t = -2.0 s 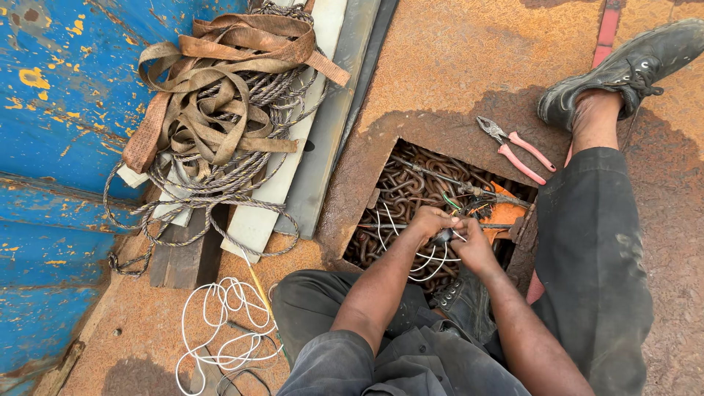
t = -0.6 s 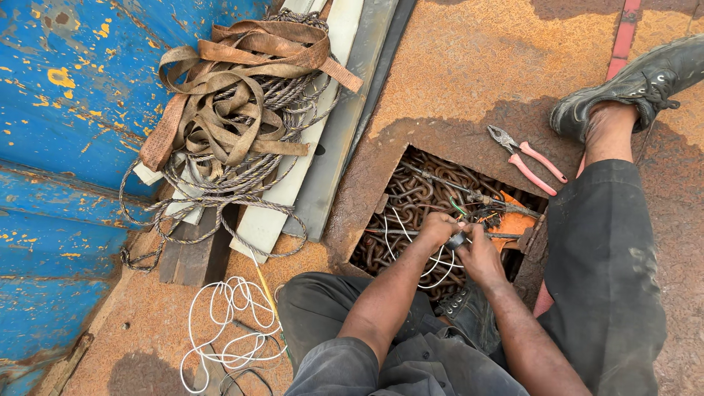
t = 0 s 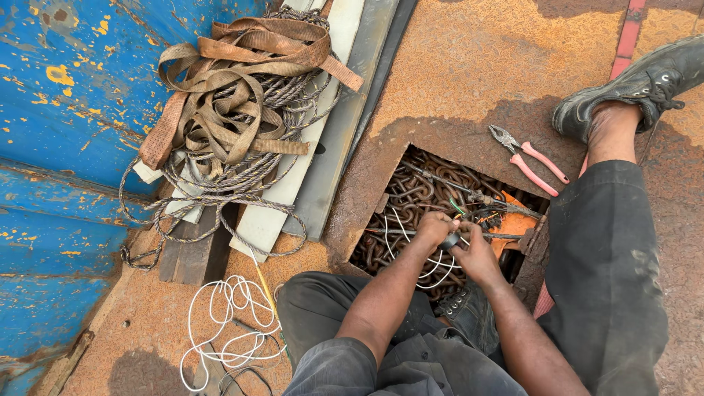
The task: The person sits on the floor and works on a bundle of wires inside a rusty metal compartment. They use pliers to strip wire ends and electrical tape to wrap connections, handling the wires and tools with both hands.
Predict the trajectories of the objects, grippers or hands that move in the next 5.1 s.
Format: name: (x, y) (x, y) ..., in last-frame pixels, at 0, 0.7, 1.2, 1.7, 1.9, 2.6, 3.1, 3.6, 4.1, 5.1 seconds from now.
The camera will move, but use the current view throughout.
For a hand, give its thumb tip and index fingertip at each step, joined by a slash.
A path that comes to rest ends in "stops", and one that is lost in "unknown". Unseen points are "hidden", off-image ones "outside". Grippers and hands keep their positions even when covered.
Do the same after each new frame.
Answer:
black electrical tape roll: (451, 240) (453, 241) (455, 234) (454, 253) (457, 262) (518, 256) (461, 282) (384, 317) (270, 368) (329, 241)
bundle of white and colored wires: (438, 263) (434, 263) (439, 265) (446, 272) (449, 276) (395, 265) (437, 272) (431, 272) (432, 272) (418, 280)
left hand: (460, 223)/(456, 226) (456, 222)/(453, 226) (457, 227)/(460, 221) (455, 249)/(456, 246) (457, 256)/(459, 256) (490, 264)/(510, 249) outside outside (254, 389)/(256, 367) (333, 234)/(322, 228)
right hand: (456, 245)/(464, 227) (448, 249)/(473, 219) (460, 230)/(467, 227) (455, 233)/(455, 237) (460, 234)/(460, 235) (452, 247)/(451, 240) (456, 241)/(458, 234) (452, 245)/(453, 236) (467, 232)/(469, 225) (504, 255)/(502, 247)

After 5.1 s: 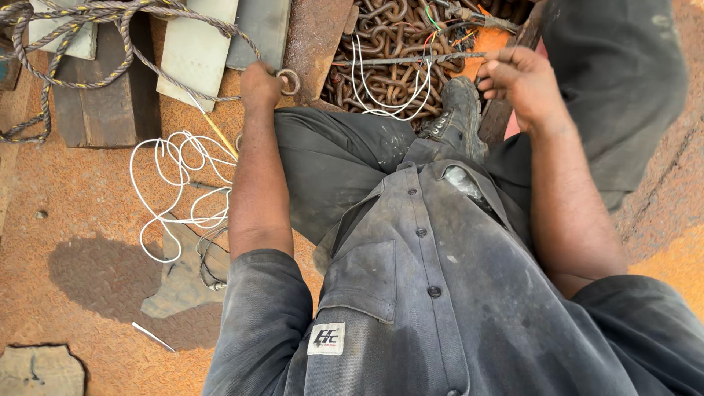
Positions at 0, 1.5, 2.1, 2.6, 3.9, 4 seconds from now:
black electrical tape roll: (287, 82) (313, 17) stops
bundle of white and colored wires: (396, 110) (367, 124) (375, 121) (370, 130) (384, 143) (383, 143)
left hand: (287, 79)/(272, 73) (359, 84)/(334, 70) (351, 74)/(352, 78) (352, 87)/(347, 74) (364, 100)/(362, 99) (364, 100)/(362, 98)
right hand: (490, 62)/(486, 57) (350, 59)/(342, 52) (350, 43)/(347, 46) (354, 46)/(346, 41) (363, 61)/(361, 54) (362, 60)/(360, 53)

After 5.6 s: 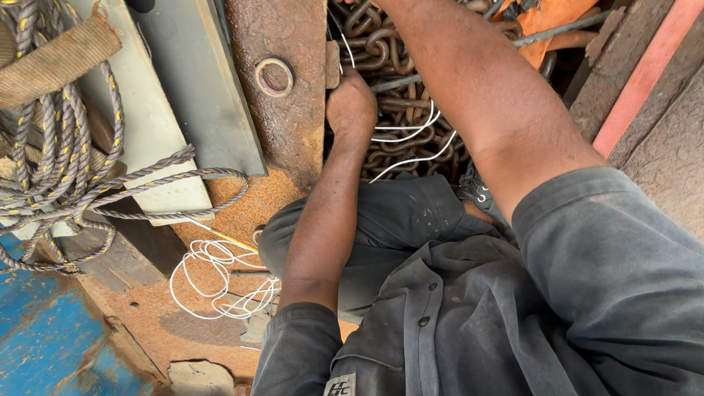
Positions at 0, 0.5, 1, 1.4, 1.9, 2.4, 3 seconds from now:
bundle of white and colored wires: (401, 129) (389, 134) (406, 127) (392, 119) (404, 110) (409, 115) (452, 113)
left hand: (356, 88)/(349, 83) (346, 102)/(338, 92) (381, 101)/(375, 97) (373, 114)/(375, 101) (358, 82)/(357, 83) (382, 107)/(385, 101) (345, 150)/(333, 140)

